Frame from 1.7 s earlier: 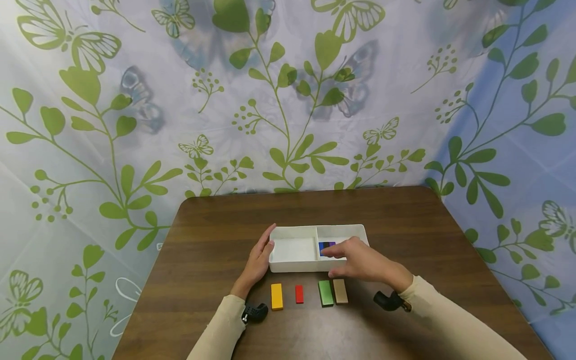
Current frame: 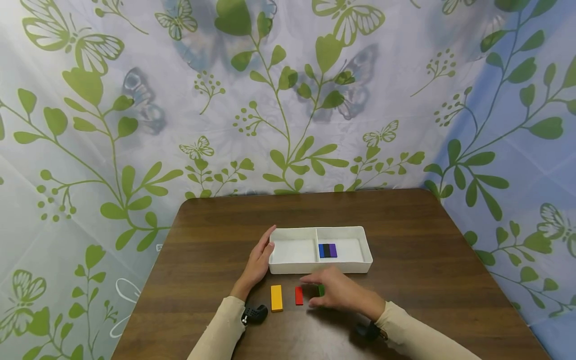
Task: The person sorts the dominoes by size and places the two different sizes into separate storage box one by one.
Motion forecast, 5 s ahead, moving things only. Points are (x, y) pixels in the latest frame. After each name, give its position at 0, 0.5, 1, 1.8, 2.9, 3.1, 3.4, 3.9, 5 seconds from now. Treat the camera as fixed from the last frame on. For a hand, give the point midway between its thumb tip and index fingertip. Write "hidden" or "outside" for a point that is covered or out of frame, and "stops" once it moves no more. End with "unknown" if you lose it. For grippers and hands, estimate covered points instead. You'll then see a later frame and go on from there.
small red domino: (299, 296) (299, 296) (299, 296) (298, 296) (317, 273) (323, 264) (333, 252) (340, 247) (340, 250)
right hand: (309, 294) (304, 297) (300, 299) (300, 295) (321, 274) (326, 264) (338, 254) (345, 247) (341, 250)

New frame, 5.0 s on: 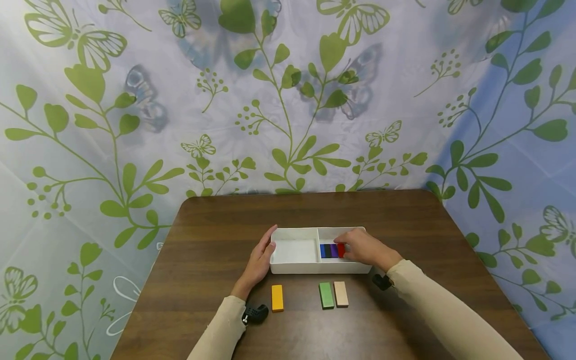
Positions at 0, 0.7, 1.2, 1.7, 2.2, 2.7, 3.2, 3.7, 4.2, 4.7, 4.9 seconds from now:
large yellow domino: (277, 297) (277, 297) (277, 297) (277, 297) (277, 297) (277, 297) (277, 297) (278, 297) (278, 297) (277, 288) (281, 284)
left hand: (278, 235) (277, 234) (268, 229) (268, 247) (272, 273) (278, 291) (281, 297) (283, 299) (281, 299) (281, 292) (283, 287)
right hand: (342, 251) (340, 246) (358, 228) (376, 226) (370, 229) (368, 231) unknown

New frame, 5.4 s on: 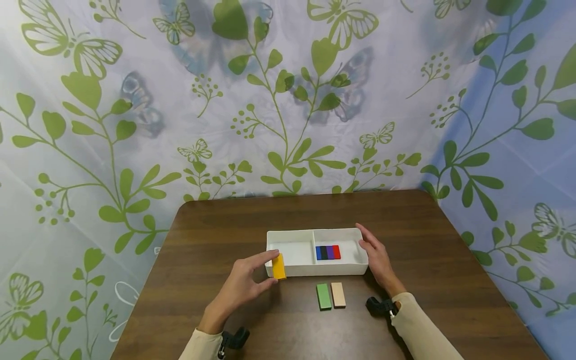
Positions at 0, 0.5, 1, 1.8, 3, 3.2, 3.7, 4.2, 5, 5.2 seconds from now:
large yellow domino: (279, 266) (288, 251) (296, 245) (305, 248) (309, 253) stops
left hand: (281, 269) (292, 254) (300, 246) (310, 249) (316, 254) (316, 254) (316, 248) (319, 251) (321, 274) (322, 278)

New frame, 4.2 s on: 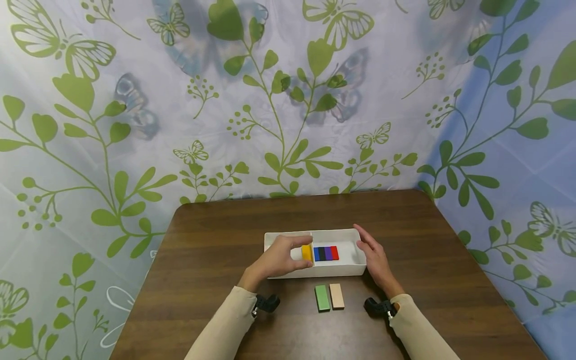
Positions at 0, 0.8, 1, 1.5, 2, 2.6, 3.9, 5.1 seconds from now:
large green domino: (322, 298) (322, 298) (322, 298) (322, 298) (322, 298) (322, 298) (318, 290) (290, 248)
left hand: (317, 252) (319, 275) (320, 280) (324, 290) (324, 295) (326, 297) (322, 291) (294, 249)

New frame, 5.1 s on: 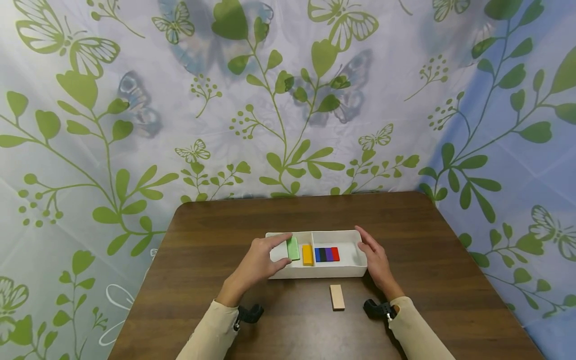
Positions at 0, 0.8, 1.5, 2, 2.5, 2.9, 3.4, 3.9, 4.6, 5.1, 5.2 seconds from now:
left hand: (296, 249) (302, 250) (304, 254) (304, 255) (306, 254) (314, 251) (325, 261) (334, 282) (341, 296) stops

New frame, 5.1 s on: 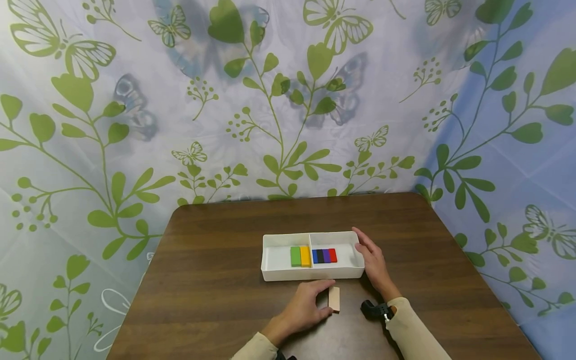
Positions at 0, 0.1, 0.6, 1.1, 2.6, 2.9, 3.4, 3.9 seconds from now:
large beige wooden domino: (334, 299) (334, 299) (334, 300) (332, 296) (285, 246) (285, 251) (286, 256) hidden
left hand: (339, 297) (339, 297) (339, 299) (336, 296) (290, 247) (290, 251) (292, 256) unknown

